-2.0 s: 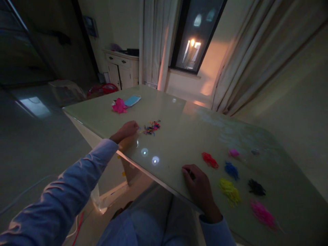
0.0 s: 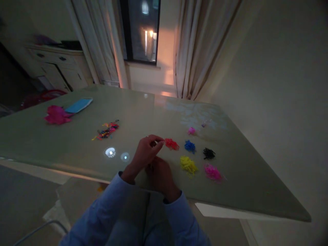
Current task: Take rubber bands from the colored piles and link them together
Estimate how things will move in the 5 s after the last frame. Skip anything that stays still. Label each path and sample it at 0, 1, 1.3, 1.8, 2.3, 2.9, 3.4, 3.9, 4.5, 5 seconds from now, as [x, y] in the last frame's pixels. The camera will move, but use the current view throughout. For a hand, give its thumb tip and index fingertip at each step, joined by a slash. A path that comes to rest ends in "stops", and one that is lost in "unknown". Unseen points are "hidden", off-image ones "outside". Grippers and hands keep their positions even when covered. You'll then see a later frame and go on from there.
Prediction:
dark rubber band: hidden hidden hidden [120, 130] [147, 138] [178, 154] [197, 148] hidden hidden hidden
left hand: [163, 142]/[164, 143] [128, 156]/[132, 156] [128, 157]/[130, 158] [125, 150]/[129, 150] [124, 149]/[127, 148] [123, 148]/[124, 147] [123, 148]/[124, 147] [123, 148]/[124, 147] [123, 147]/[124, 148] [102, 142]/[105, 139]
right hand: [148, 165]/[143, 164] [119, 136]/[118, 138] [111, 137]/[111, 139] [120, 130]/[120, 133] [149, 139]/[152, 144] [182, 153]/[183, 159] [198, 147]/[196, 150] [194, 145]/[192, 147] [152, 164]/[151, 166] [152, 163]/[153, 164]

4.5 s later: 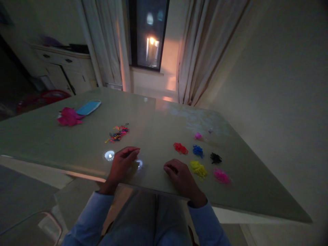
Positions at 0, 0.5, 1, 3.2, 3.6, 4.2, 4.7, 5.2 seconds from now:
yellow rubber band: [107, 141] [106, 141] [105, 141] [198, 162] hidden hidden hidden hidden
left hand: [139, 150]/[138, 151] [116, 145]/[117, 142] [101, 142]/[105, 143] [196, 162]/[200, 162] [196, 158]/[197, 157] [140, 155]/[141, 154] [136, 149]/[137, 150] [133, 149]/[136, 150]
right hand: [166, 167]/[164, 169] [166, 165]/[165, 167] [166, 167]/[165, 168] [163, 172]/[157, 169] [164, 168]/[159, 161] [165, 167]/[164, 170] [143, 142]/[142, 142] [127, 132]/[125, 134]

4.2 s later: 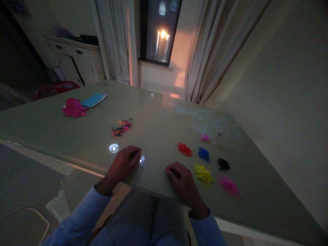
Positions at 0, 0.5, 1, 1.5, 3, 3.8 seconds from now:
pink rubber band: hidden hidden [129, 128] [129, 127] [132, 126] [166, 143]
left hand: [141, 153]/[142, 152] [137, 147]/[139, 148] [134, 147]/[138, 147] [135, 147]/[138, 147] [134, 146]/[137, 146] [134, 147]/[135, 146]
right hand: [168, 169]/[165, 173] [146, 140]/[144, 140] [130, 128]/[129, 129] [131, 127]/[130, 128] [131, 125]/[130, 125] [165, 145]/[169, 142]

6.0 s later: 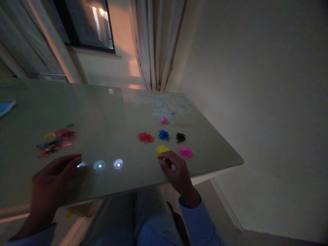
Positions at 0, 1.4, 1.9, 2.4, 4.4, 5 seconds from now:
pink rubber band: hidden [68, 134] [72, 131] [108, 133] hidden hidden
left hand: [81, 158]/[80, 157] [63, 141]/[70, 141] [72, 131]/[79, 135] [105, 134]/[109, 133] [165, 140]/[167, 140] [99, 161]/[102, 164]
right hand: [161, 160]/[158, 159] [126, 169]/[124, 171] [127, 169]/[124, 171] [127, 170]/[124, 172] [131, 165]/[124, 165] [124, 160]/[122, 161]

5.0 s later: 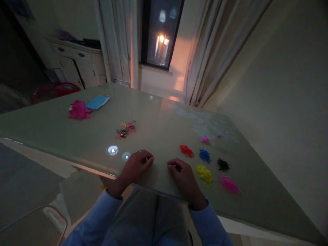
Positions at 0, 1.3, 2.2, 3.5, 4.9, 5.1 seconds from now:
red rubber band: hidden [136, 130] [146, 129] [179, 151] [185, 153] [184, 152]
left hand: [153, 158]/[152, 161] [144, 147]/[144, 153] [144, 146]/[144, 150] [145, 149]/[144, 151] [144, 149]/[144, 152] [143, 147]/[143, 149]
right hand: [169, 165]/[167, 165] [136, 131]/[136, 132] [146, 131]/[146, 136] [180, 152]/[178, 158] [187, 152]/[185, 157] [184, 151]/[183, 157]

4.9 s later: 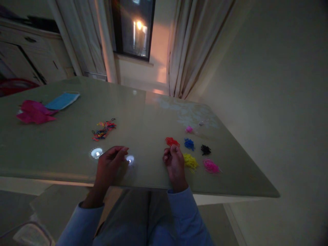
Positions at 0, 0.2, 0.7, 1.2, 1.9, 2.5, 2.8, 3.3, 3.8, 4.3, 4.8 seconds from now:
red rubber band: [170, 146] [169, 145] [180, 143] [177, 141] hidden hidden hidden hidden hidden hidden hidden
red rubber band: hidden hidden hidden hidden hidden hidden hidden [92, 138] [101, 134] [153, 140] [162, 143]
left hand: [126, 148]/[127, 151] [124, 146]/[126, 148] [124, 147]/[126, 150] [124, 147]/[126, 150] [122, 146]/[123, 151] [90, 142]/[98, 135] [87, 140]/[94, 139] [87, 140]/[93, 140] [101, 134]/[103, 141] [150, 140]/[150, 144] [161, 141]/[160, 145]
right hand: [172, 144]/[171, 149] [168, 144]/[168, 150] [180, 143]/[179, 146] [178, 142]/[176, 147] [158, 159]/[156, 161] [159, 160]/[157, 163] [159, 160]/[157, 163] [159, 160]/[157, 163] [159, 160]/[157, 163] [159, 161]/[156, 162] [160, 163]/[155, 164]

